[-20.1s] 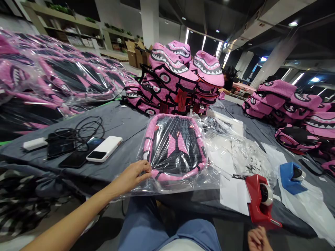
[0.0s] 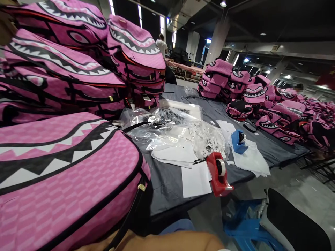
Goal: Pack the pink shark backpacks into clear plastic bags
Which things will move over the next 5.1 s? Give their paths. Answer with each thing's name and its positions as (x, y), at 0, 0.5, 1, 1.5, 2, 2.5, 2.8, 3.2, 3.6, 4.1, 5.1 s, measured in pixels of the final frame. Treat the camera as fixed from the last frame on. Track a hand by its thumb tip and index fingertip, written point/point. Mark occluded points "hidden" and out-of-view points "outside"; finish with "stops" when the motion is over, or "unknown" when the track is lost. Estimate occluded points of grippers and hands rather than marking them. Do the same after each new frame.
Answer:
pink checkered shark backpack: (65, 178) (65, 178) (65, 178) (65, 178) (65, 178) (65, 178) (65, 178) (65, 178) (65, 178) (65, 178) (52, 185)
white tissue paper sheet: (196, 179) (194, 178) (190, 180) (137, 239) outside outside outside outside (110, 228) (113, 228) (105, 233)
right hand: outside (187, 186)/(192, 184) (183, 183)/(186, 187) (142, 246)/(140, 232) (135, 225)/(141, 223) (133, 213)/(117, 226) (133, 216)/(121, 225) (139, 217)/(131, 210) (137, 186)/(146, 185) (142, 206)/(132, 202) (137, 210)/(133, 205)

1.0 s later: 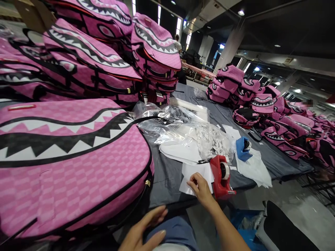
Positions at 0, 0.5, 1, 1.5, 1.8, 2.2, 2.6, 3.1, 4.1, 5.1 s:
pink checkered shark backpack: (76, 167) (76, 167) (76, 167) (76, 167) (76, 167) (76, 167) (76, 167) (76, 167) (77, 163) (52, 166)
white tissue paper sheet: (195, 179) (148, 224) outside outside (96, 247) (125, 232) (124, 209) (127, 211) (120, 214) (81, 230)
left hand: (159, 231)/(163, 209) (138, 250)/(153, 234) outside (65, 241)/(76, 238) (103, 243)/(115, 237) (116, 227)/(122, 222) (114, 229)/(126, 215) (117, 230)/(126, 218) unknown
right hand: (187, 181)/(190, 185) (150, 232)/(147, 220) (144, 212)/(148, 211) (143, 200)/(127, 210) (142, 204)/(130, 210) (146, 206)/(139, 198) (147, 176)/(154, 177) (150, 196)/(142, 190) (145, 198)/(142, 193) (118, 206)/(130, 192)

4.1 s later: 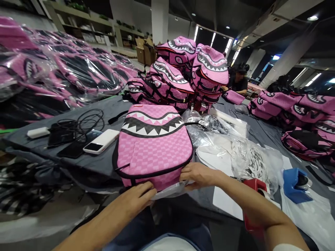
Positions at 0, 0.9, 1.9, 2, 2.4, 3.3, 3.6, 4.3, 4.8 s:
white tissue paper sheet: (169, 191) (160, 184) (162, 190) (162, 191) (164, 191) (166, 188) (166, 188) (169, 193) (170, 192)
right hand: (182, 189)/(181, 184) (170, 184)/(177, 178) (177, 180)/(176, 183) (176, 187)/(175, 184) (174, 186)/(175, 180) (173, 197)/(171, 193) (164, 200)/(166, 196) (179, 181)/(182, 182) (183, 177)/(185, 179)

